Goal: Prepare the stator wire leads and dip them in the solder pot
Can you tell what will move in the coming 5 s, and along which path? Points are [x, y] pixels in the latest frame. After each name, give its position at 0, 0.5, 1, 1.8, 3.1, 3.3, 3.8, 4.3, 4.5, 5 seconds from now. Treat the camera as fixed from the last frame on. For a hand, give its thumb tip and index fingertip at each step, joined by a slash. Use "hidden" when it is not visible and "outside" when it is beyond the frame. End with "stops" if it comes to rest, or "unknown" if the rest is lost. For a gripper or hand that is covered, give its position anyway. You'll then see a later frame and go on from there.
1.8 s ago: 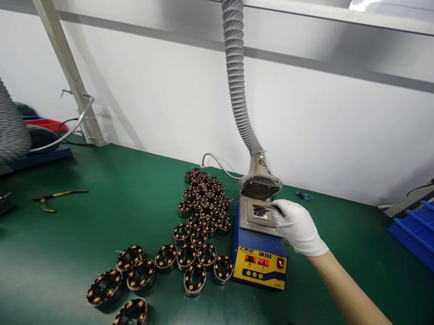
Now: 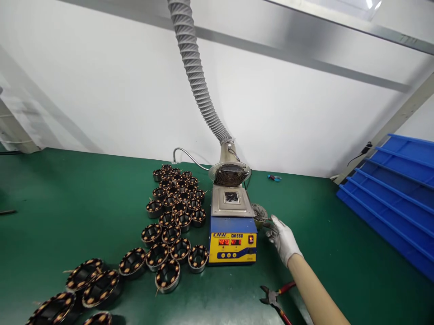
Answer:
copper-wound motor stator: [198, 258] [200, 257] outside outside outside outside outside outside stops
right hand: [272, 215]/[270, 215] [257, 322]/[250, 310] outside/[233, 322] [246, 316]/[226, 312] [247, 309]/[225, 320] [247, 313]/[223, 320] outside/[231, 312] outside/[225, 324] outside/[226, 324] outside

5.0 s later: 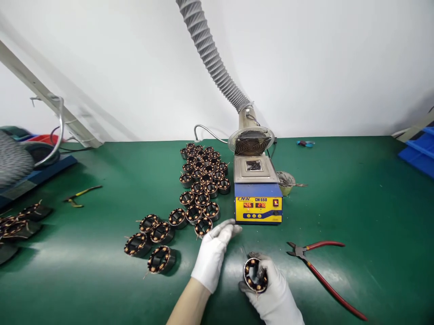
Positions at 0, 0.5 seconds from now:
left hand: [244, 233]/[241, 225] [251, 251]/[249, 249]

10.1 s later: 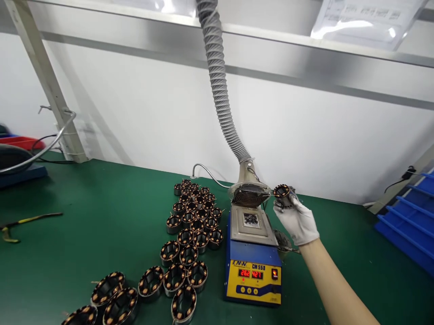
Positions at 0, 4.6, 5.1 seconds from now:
copper-wound motor stator: [283, 196] outside outside
right hand: [291, 197]/[285, 189] outside outside

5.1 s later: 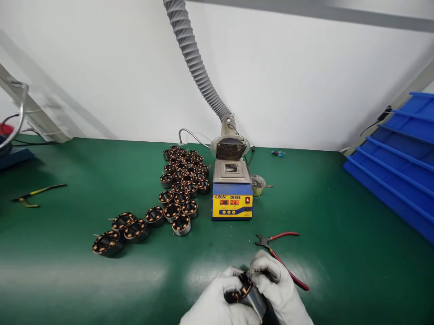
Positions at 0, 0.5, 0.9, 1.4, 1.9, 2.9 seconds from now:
copper-wound motor stator: [245, 294] [235, 263] [236, 263] [233, 263] [243, 258] [231, 269]
left hand: [251, 289]/[249, 296] [244, 275]/[242, 256] [238, 251]/[243, 255] [233, 236]/[234, 236] [247, 279]/[247, 249] [233, 236]/[235, 238]
right hand: [252, 276]/[253, 282] [245, 259]/[234, 253] [243, 256]/[232, 253] [239, 260]/[229, 253] [250, 247]/[232, 248] [219, 278]/[230, 262]

